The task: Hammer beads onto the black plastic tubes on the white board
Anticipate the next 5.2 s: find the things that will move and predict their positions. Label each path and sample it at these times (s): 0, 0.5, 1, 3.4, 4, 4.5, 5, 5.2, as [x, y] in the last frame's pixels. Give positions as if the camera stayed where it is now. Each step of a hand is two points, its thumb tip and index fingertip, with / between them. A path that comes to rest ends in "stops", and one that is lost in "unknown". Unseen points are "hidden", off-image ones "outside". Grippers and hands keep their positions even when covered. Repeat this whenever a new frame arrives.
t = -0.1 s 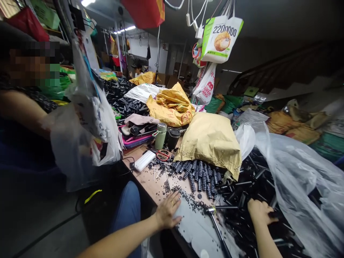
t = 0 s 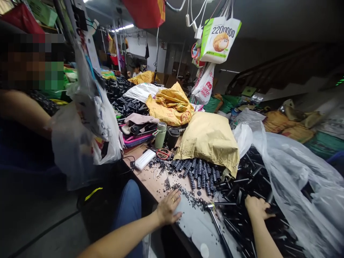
small hammer: [218, 229] [218, 229] [218, 229] [218, 229] [218, 229] [218, 229] [224, 240] [222, 236]
black plastic tube: hidden hidden hidden [199, 231] [194, 215] [187, 219] [192, 212] [193, 215]
left hand: [181, 214]/[181, 198] [179, 212]/[180, 200] [179, 211]/[180, 201] [186, 160]/[188, 162] [200, 199]/[200, 203] [195, 205]/[196, 210] [185, 214]/[195, 211] [184, 214]/[195, 212]
right hand: [251, 196]/[250, 199] [240, 202]/[251, 206] [243, 200]/[249, 202] [190, 236]/[207, 212] [185, 238]/[202, 198] [181, 233]/[196, 203] [208, 233]/[214, 223] [222, 243]/[226, 241]

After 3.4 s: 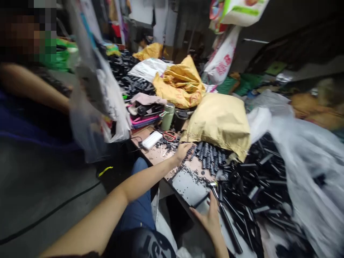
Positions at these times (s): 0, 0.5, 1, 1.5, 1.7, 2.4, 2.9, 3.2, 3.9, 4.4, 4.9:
small hammer: [224, 213] [224, 213] [224, 213] [223, 209] [222, 206] [222, 190] [220, 181] [217, 195] [223, 207] [214, 205] [215, 207]
black plastic tube: [201, 201] [198, 189] [191, 190] [196, 186] [197, 188] [197, 186] [199, 188] [199, 191] [196, 193] [198, 190] [190, 189]
left hand: [195, 141]/[196, 142] [206, 176]/[205, 180] [199, 181]/[200, 185] [189, 187]/[198, 185] [188, 186]/[199, 186] [190, 188]/[200, 184] [192, 190]/[200, 186] [192, 191]/[200, 190] [193, 196]/[199, 195] [193, 193]/[200, 191] [199, 213]/[202, 194]
right hand: [193, 203]/[210, 187] [189, 205]/[208, 176] [185, 200]/[201, 179] [209, 203]/[216, 196] [221, 211]/[225, 210] [227, 200]/[227, 201] [223, 189]/[224, 192] [219, 203]/[217, 205] [223, 228]/[217, 224] [214, 221]/[210, 222] [210, 224]/[207, 218]

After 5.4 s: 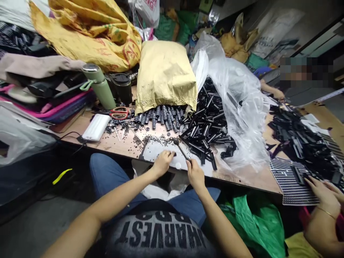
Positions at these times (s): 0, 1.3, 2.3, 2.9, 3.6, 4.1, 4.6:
small hammer: [182, 150] hidden [203, 170] [203, 170] [186, 158] [178, 155] [201, 167]
black plastic tube: hidden [177, 144] [168, 153] [168, 152] [168, 151] [170, 153] hidden
left hand: [170, 159]/[175, 153] [181, 143]/[175, 144] [173, 140]/[173, 142] [168, 151]/[170, 145] [169, 156]/[171, 148] [168, 158]/[172, 153] [169, 123]/[166, 117]
right hand: [188, 162]/[188, 162] [181, 141]/[181, 133] [164, 166]/[173, 138] [163, 160]/[168, 143] [183, 161]/[181, 165] [181, 160]/[181, 164] [194, 141]/[195, 139]

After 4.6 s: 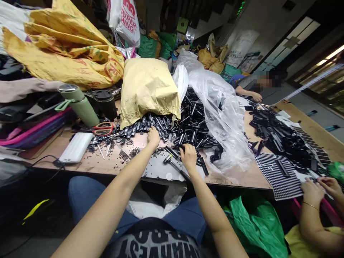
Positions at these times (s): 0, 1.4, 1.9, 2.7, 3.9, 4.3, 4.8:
small hammer: [177, 168] [177, 168] [177, 168] [177, 168] [166, 162] [159, 163] [169, 168]
black plastic tube: hidden [156, 158] [159, 167] [150, 167] [148, 165] [155, 162] hidden
beaded black strip: hidden [151, 152] [147, 161] [148, 168] hidden hidden hidden
left hand: [155, 132]/[152, 127] [157, 156]/[153, 154] [150, 150]/[154, 147] [153, 154]/[154, 158] [161, 172]/[160, 161] [157, 169]/[160, 165] [156, 133]/[156, 128]
right hand: [181, 148]/[182, 146] [156, 162]/[154, 144] [155, 181]/[162, 152] [148, 181]/[153, 153] [168, 171]/[166, 174] [165, 169]/[165, 173] [174, 159]/[172, 157]

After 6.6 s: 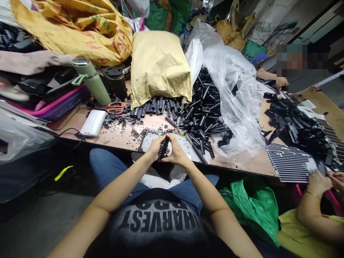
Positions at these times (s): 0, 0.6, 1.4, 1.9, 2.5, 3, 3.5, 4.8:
small hammer: [195, 148] [190, 143] [171, 145] [178, 143] [186, 147] stops
black plastic tube: hidden hidden hidden hidden [182, 128] [170, 137] [179, 148] [168, 144]
beaded black strip: hidden hidden hidden hidden hidden hidden [163, 134] [166, 144]
left hand: [166, 135]/[168, 140] [165, 148]/[170, 143] [174, 154]/[172, 142] [170, 152]/[173, 148] [173, 123]/[173, 122] unknown
right hand: [160, 160]/[166, 134] [184, 147]/[188, 143] [180, 154]/[178, 157] [184, 152]/[185, 156] [184, 126]/[183, 126] [167, 146]/[171, 125] [174, 160]/[180, 139] [164, 158]/[172, 131]

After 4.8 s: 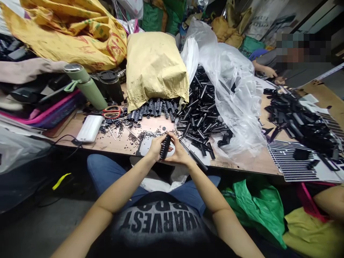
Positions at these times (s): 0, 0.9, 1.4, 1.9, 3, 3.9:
small hammer: [193, 156] [193, 156] [180, 147] [168, 144] [187, 151] [187, 151]
black plastic tube: hidden hidden hidden hidden [182, 129] [171, 151]
left hand: [168, 134]/[169, 136] [165, 149]/[170, 144] [166, 150]/[170, 144] [172, 155]/[173, 148] [162, 128]/[164, 123] [162, 137]/[163, 135]
right hand: [162, 161]/[168, 133] [176, 151]/[181, 143] [184, 155]/[183, 158] [174, 153]/[174, 157] [184, 130]/[184, 127] [166, 163]/[170, 140]

